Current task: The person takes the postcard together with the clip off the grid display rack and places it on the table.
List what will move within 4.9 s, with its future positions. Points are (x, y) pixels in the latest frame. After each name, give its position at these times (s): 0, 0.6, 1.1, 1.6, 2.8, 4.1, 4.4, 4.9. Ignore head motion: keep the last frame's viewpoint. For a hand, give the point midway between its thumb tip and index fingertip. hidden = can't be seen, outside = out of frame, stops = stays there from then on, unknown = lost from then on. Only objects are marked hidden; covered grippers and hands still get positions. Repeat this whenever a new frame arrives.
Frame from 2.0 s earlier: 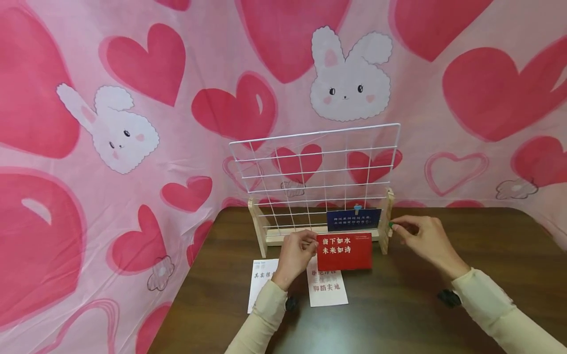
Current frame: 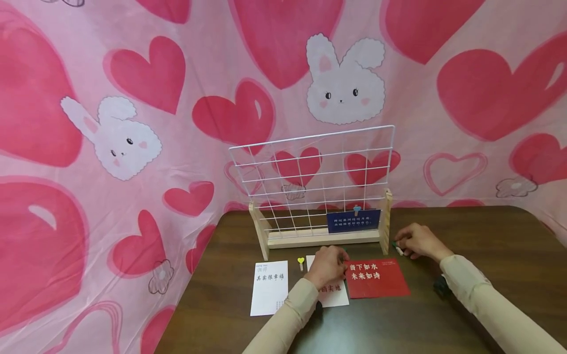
left hand: (349, 266) (345, 261) (335, 245) (327, 231) (332, 224) stops
right hand: (400, 246) (400, 245) (398, 241) (380, 233) (359, 210) stops

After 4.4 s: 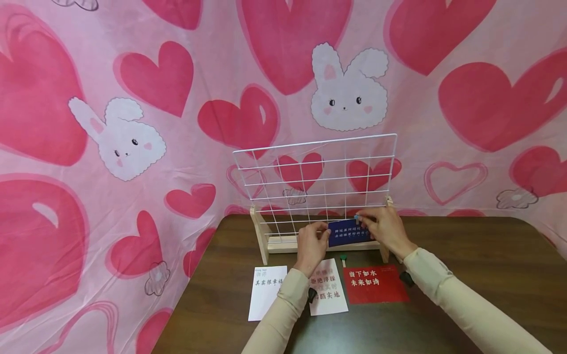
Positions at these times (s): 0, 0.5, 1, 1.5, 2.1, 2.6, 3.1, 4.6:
dark blue postcard: (352, 231) (350, 232) (351, 235) (352, 241) (354, 249) (362, 263) (373, 291) (390, 335)
light blue-topped wooden clip: (358, 219) (357, 218) (361, 219) (374, 221) (392, 231) (399, 247) (404, 258) (406, 267)
left hand: (331, 230) (329, 229) (330, 232) (328, 238) (329, 240) (337, 253) (350, 277) (356, 319)
right hand: (360, 218) (360, 216) (364, 217) (376, 219) (395, 227) (403, 246) (407, 257) (408, 265)

